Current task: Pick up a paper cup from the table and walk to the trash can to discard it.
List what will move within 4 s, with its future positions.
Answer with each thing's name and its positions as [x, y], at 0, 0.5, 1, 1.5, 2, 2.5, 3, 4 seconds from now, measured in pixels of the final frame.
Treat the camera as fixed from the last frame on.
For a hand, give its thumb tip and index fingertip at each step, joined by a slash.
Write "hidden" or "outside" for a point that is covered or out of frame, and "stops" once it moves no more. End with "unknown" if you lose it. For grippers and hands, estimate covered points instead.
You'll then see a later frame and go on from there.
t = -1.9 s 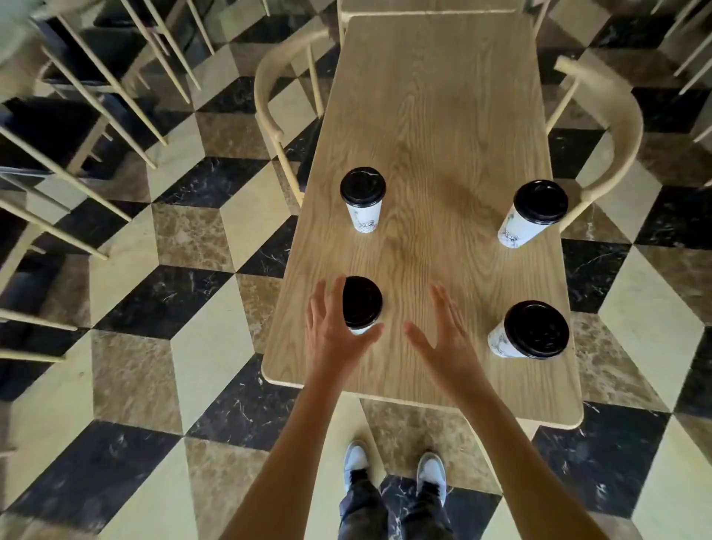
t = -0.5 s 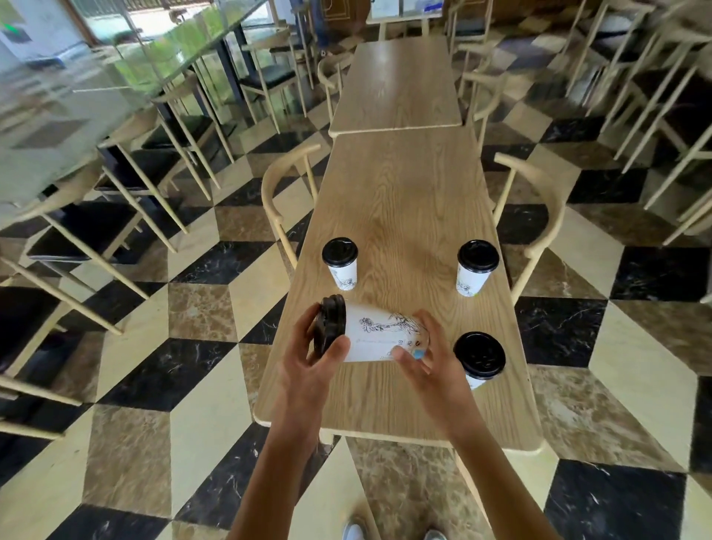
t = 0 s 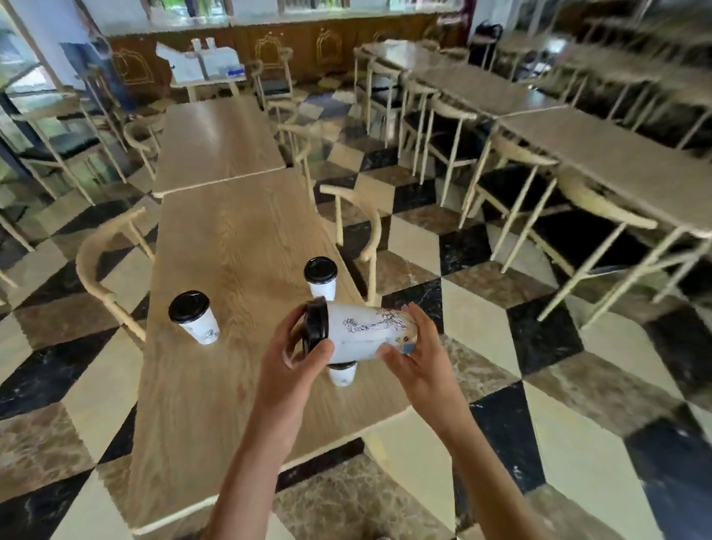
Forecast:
white paper cup with black lid: [359, 332] outside outside outside outside outside outside outside
left hand: [338, 345]/[323, 306] [705, 437]/[696, 372] outside outside outside outside outside outside
right hand: [382, 345]/[408, 305] outside unknown

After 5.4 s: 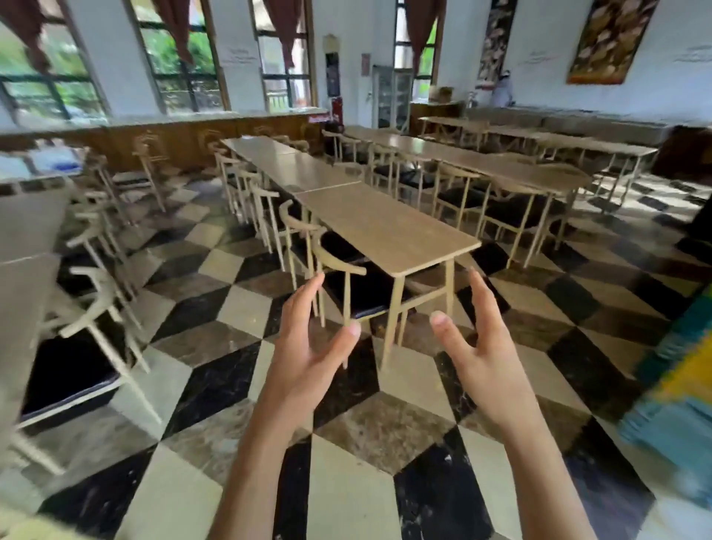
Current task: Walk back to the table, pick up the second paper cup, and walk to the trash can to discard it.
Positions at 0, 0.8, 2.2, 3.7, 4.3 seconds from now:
white paper cup with black lid: hidden outside outside [101, 391] outside
left hand: [355, 326]/[325, 268] outside outside [43, 377]/[83, 348] outside
right hand: [434, 315]/[471, 260] outside outside [85, 399]/[139, 390] outside

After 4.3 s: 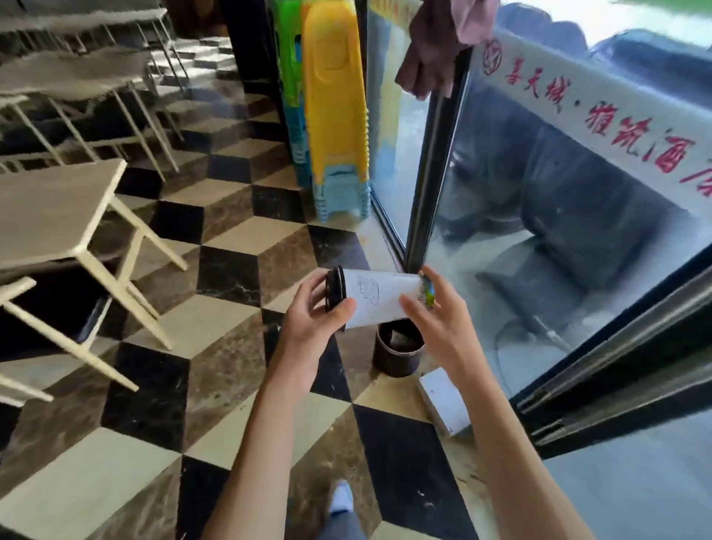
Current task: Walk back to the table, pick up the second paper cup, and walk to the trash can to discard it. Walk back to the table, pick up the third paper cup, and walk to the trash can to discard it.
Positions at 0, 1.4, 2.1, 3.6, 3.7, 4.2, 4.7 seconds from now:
white paper cup with black lid: [378, 297] [409, 311] [404, 322] hidden hidden hidden hidden
left hand: [356, 303]/[339, 273] [401, 309]/[393, 303] [396, 318]/[388, 313] [279, 94]/[225, 66] [225, 116]/[155, 91] unknown
right hand: [401, 295]/[421, 265] [418, 309]/[426, 303] [416, 318]/[425, 313] [320, 68]/[319, 39] [270, 81]/[267, 46] unknown

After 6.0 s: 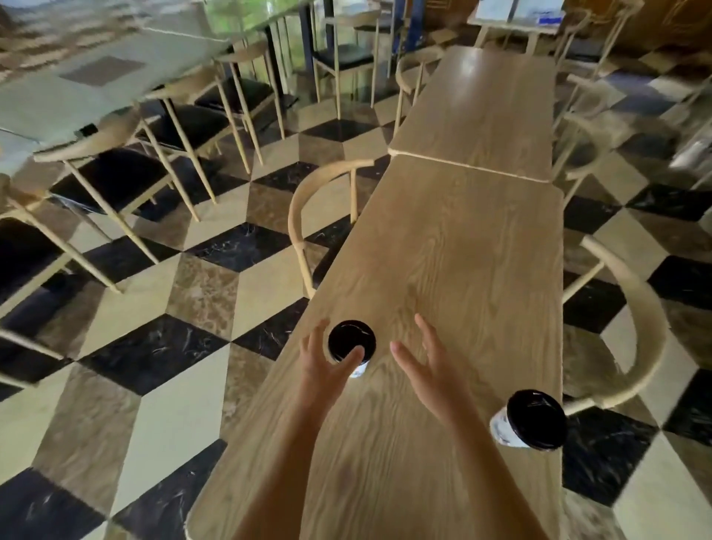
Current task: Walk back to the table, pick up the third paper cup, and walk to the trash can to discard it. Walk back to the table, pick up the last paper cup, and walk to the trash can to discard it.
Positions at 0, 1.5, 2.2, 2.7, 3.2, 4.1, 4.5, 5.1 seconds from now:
white paper cup with black lid: [353, 347] [683, 492] hidden hidden hidden hidden outside outside
left hand: [360, 348]/[330, 320] outside/[710, 460] unknown
right hand: [392, 341]/[417, 310] outside unknown

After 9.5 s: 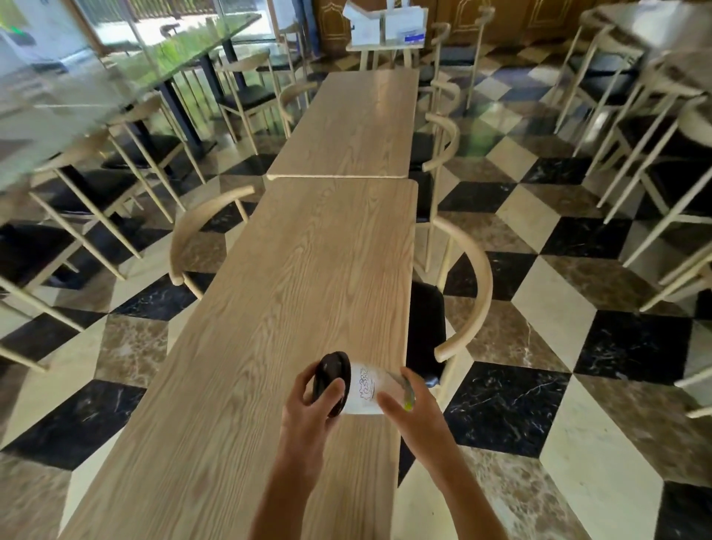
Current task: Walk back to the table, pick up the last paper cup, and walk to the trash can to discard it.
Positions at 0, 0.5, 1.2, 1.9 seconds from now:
white paper cup with black lid: [364, 386] [474, 463] hidden hidden
left hand: [349, 386]/[330, 364] [454, 489]/[441, 428] unknown
right hand: [376, 395]/[399, 367] [502, 500]/[555, 457] unknown

